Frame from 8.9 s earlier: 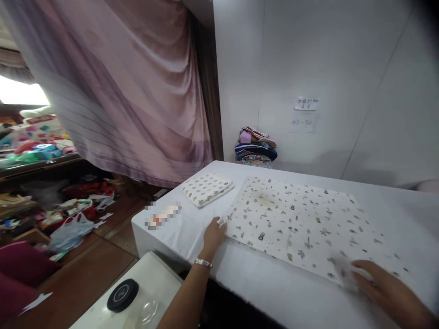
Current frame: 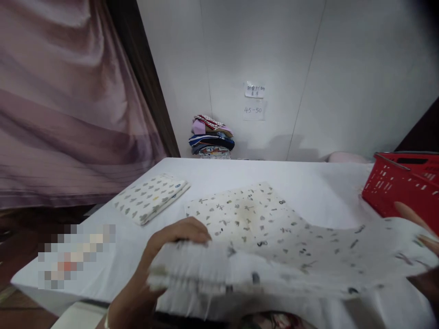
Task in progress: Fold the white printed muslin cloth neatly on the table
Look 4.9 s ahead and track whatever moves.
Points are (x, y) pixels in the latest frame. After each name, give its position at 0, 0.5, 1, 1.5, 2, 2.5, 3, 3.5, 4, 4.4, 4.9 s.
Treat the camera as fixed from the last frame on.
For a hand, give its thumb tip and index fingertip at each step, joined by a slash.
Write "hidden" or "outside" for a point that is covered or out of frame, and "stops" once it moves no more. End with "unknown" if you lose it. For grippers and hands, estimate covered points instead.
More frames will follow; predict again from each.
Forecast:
white muslin cloth with small mixed prints: (281, 247) (252, 158) (272, 148) (261, 206) (262, 216) (262, 217) (263, 216) (262, 214) stops
left hand: (194, 252)/(206, 240) (214, 113)/(210, 111) (197, 142)/(197, 138) (208, 235)/(212, 232) (206, 252)/(209, 246) (213, 268)/(214, 255) (221, 256)/(224, 256) (222, 268)/(224, 260) (221, 258)/(223, 253) (219, 243)/(223, 239) (218, 256)/(221, 254)

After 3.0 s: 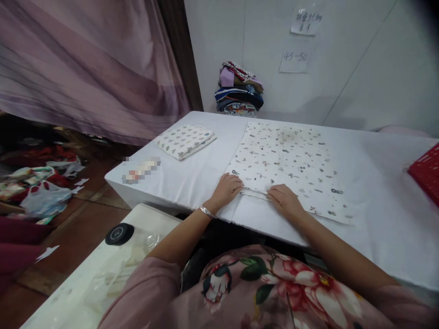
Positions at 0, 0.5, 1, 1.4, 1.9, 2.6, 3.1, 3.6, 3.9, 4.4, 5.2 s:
left hand: (242, 188)/(244, 189) (242, 196)/(244, 192) (242, 189)/(243, 187) (242, 178)/(245, 176) (239, 189)/(242, 188) (240, 187)/(242, 185) (240, 180)/(240, 180) (240, 182)/(240, 183) (239, 184)/(240, 185) (237, 187)/(243, 186) (228, 184)/(233, 185)
right hand: (270, 195)/(265, 194) (269, 200)/(264, 197) (281, 201)/(273, 196) (286, 187)/(280, 183) (287, 200)/(278, 194) (355, 219)/(342, 204) (350, 206)/(339, 201) (348, 206)/(339, 204) (350, 215)/(339, 210) (351, 223)/(338, 213) (343, 217)/(327, 210)

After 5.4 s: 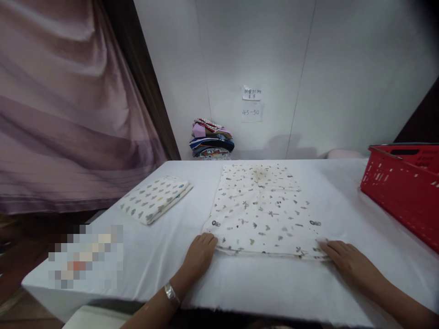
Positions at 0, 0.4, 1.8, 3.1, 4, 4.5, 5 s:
white muslin cloth with small mixed prints: (261, 207) (262, 207) (264, 195) (271, 210) (262, 208) stops
left hand: (208, 247)/(216, 245) (207, 240)/(218, 234) (212, 227)/(221, 226) unknown
right hand: (335, 257)/(316, 250) (332, 261)/(315, 242) (335, 238)/(323, 238) (223, 237)/(219, 238) (215, 233)/(210, 233) (215, 234)/(213, 235) (214, 240)/(209, 237)

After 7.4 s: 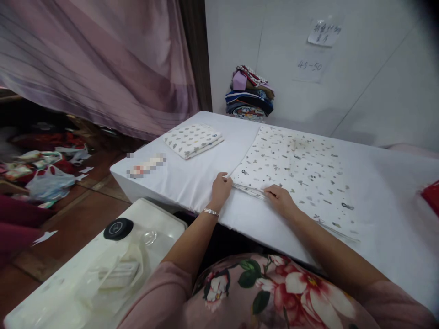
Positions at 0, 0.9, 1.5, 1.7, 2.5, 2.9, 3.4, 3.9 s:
right hand: (266, 193)/(262, 194) (261, 193)/(259, 196) (257, 191)/(253, 193) (255, 186)/(252, 188) (254, 184)/(252, 184) (256, 185)/(251, 184) (250, 196)/(250, 195) (251, 194)/(249, 194)

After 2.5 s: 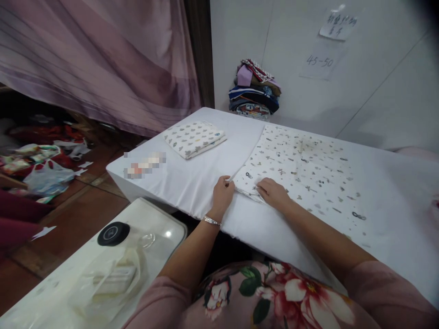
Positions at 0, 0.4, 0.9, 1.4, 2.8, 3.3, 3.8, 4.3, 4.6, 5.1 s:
white muslin cloth with small mixed prints: (303, 175) (303, 174) (303, 174) (304, 177) (300, 173) (299, 171) stops
left hand: (231, 183)/(230, 177) (231, 183)/(230, 178) (231, 183)/(230, 178) (231, 181)/(229, 177) (245, 197)/(252, 193) (248, 195)/(252, 194) stops
right hand: (259, 189)/(256, 188) (260, 190)/(255, 189) (254, 201)/(254, 199) (255, 200)/(253, 199) (257, 200)/(250, 194) (276, 210)/(269, 204) (381, 251)/(376, 252) (360, 241)/(370, 253) (362, 236)/(374, 250) (353, 240)/(365, 253)

